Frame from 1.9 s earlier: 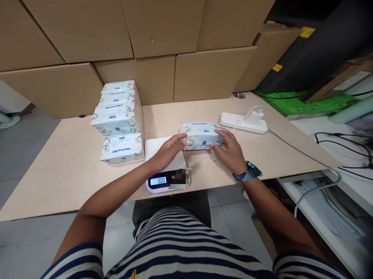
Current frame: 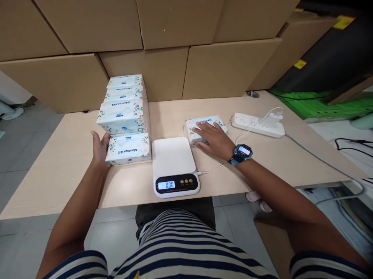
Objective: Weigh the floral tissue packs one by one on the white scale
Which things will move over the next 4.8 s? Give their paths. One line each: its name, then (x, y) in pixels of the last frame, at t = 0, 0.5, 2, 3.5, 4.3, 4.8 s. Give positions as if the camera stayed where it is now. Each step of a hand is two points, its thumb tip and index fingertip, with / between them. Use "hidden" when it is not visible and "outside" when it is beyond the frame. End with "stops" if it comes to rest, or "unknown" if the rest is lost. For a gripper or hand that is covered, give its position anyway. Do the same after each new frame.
floral tissue pack: (205, 129) (197, 104) (191, 100) (199, 100) stops
floral tissue pack: (128, 149) (128, 149) (128, 149) (132, 152) (179, 145) (179, 148)
left hand: (90, 131)/(119, 124) (90, 129)/(118, 126) (87, 130)/(105, 128) (97, 146)/(114, 143) (153, 140)/(169, 134) (141, 154)/(148, 132)
right hand: (198, 141)/(192, 130) (189, 112)/(186, 102) (179, 104)/(182, 93) (146, 142)/(157, 135) (210, 143)/(213, 123) (217, 128)/(198, 108)

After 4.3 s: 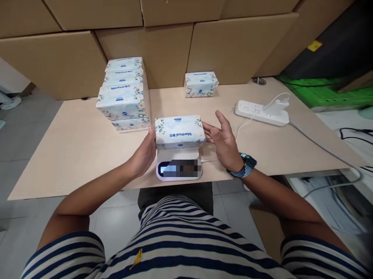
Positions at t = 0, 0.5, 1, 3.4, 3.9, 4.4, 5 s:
floral tissue pack: (180, 132) (180, 135) (180, 135) (202, 69) (199, 67) (202, 67) (204, 70)
left hand: (153, 125)/(170, 121) (142, 140)/(148, 119) (157, 158)/(149, 120) (177, 62)/(192, 64) unknown
right hand: (211, 128)/(214, 110) (218, 113)/(199, 94) (225, 135)/(217, 104) unknown

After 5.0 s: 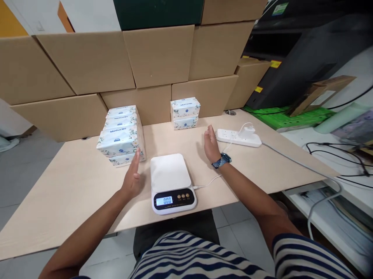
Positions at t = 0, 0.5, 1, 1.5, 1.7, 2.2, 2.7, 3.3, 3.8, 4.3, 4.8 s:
floral tissue pack: (118, 141) (118, 141) (118, 141) (121, 143) (147, 147) (174, 161) stops
left hand: (139, 176)/(138, 152) (137, 173)/(138, 151) (88, 161)/(85, 143) (105, 172)/(107, 144) (125, 197)/(121, 158) (138, 180)/(152, 160) (138, 171)/(149, 159) (138, 170)/(148, 159) stops
right hand: (206, 130)/(208, 123) (207, 135)/(210, 126) (189, 136)/(198, 124) (135, 144)/(133, 129) (176, 148)/(163, 138) (193, 147)/(183, 150) (192, 154)/(183, 153) stops

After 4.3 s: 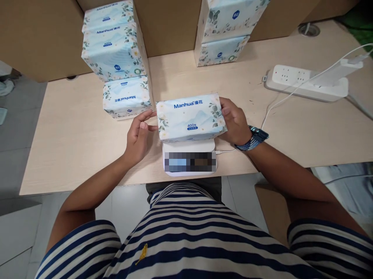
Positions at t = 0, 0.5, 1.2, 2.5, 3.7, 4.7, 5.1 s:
left hand: (142, 125)/(153, 112) (143, 127)/(153, 113) (147, 126)/(155, 114) (148, 127)/(154, 113) (149, 123)/(155, 116) (149, 123)/(155, 117) (152, 125)/(157, 119)
right hand: (223, 108)/(203, 101) (226, 109)/(203, 103) (229, 110)/(214, 91) (230, 106)/(211, 94) (210, 114)/(209, 105) (212, 130)/(204, 109) (213, 131)/(205, 111)

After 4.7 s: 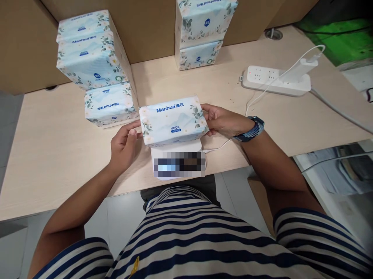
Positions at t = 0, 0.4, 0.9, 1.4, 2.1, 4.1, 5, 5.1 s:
left hand: (134, 130)/(140, 123) (137, 132)/(142, 125) (137, 132)/(143, 126) (137, 133)/(143, 125) (138, 132)/(144, 126) (227, 164)/(227, 139) (208, 223)/(228, 158) (151, 178)/(134, 114)
right hand: (197, 131)/(189, 112) (198, 133)/(190, 114) (199, 133)/(194, 118) (200, 133)/(193, 117) (197, 131)/(190, 116) (193, 116)/(186, 108) (194, 116)/(185, 107) (198, 112)/(188, 101)

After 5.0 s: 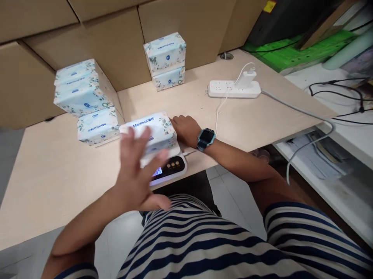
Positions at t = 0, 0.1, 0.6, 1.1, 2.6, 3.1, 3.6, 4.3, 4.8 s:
floral tissue pack: (150, 133) (150, 133) (150, 133) (182, 91) (164, 93) stops
floral tissue pack: (99, 126) (99, 126) (99, 126) (99, 126) (94, 125) (154, 133) (161, 132) stops
left hand: (173, 206)/(170, 150) (127, 176)/(110, 131) (82, 155)/(114, 136) (149, 79)/(168, 88) (68, 149)/(70, 127) (131, 158)/(131, 136) (137, 155)/(116, 131) (134, 154)/(125, 133) (135, 155)/(124, 134)
right hand: (175, 127)/(167, 121) (177, 124)/(168, 115) (198, 128)/(192, 109) (187, 90)/(187, 81) (99, 112)/(102, 104) (176, 111)/(172, 118) (175, 119)/(173, 116) (177, 117)/(174, 116) (178, 117)/(176, 116)

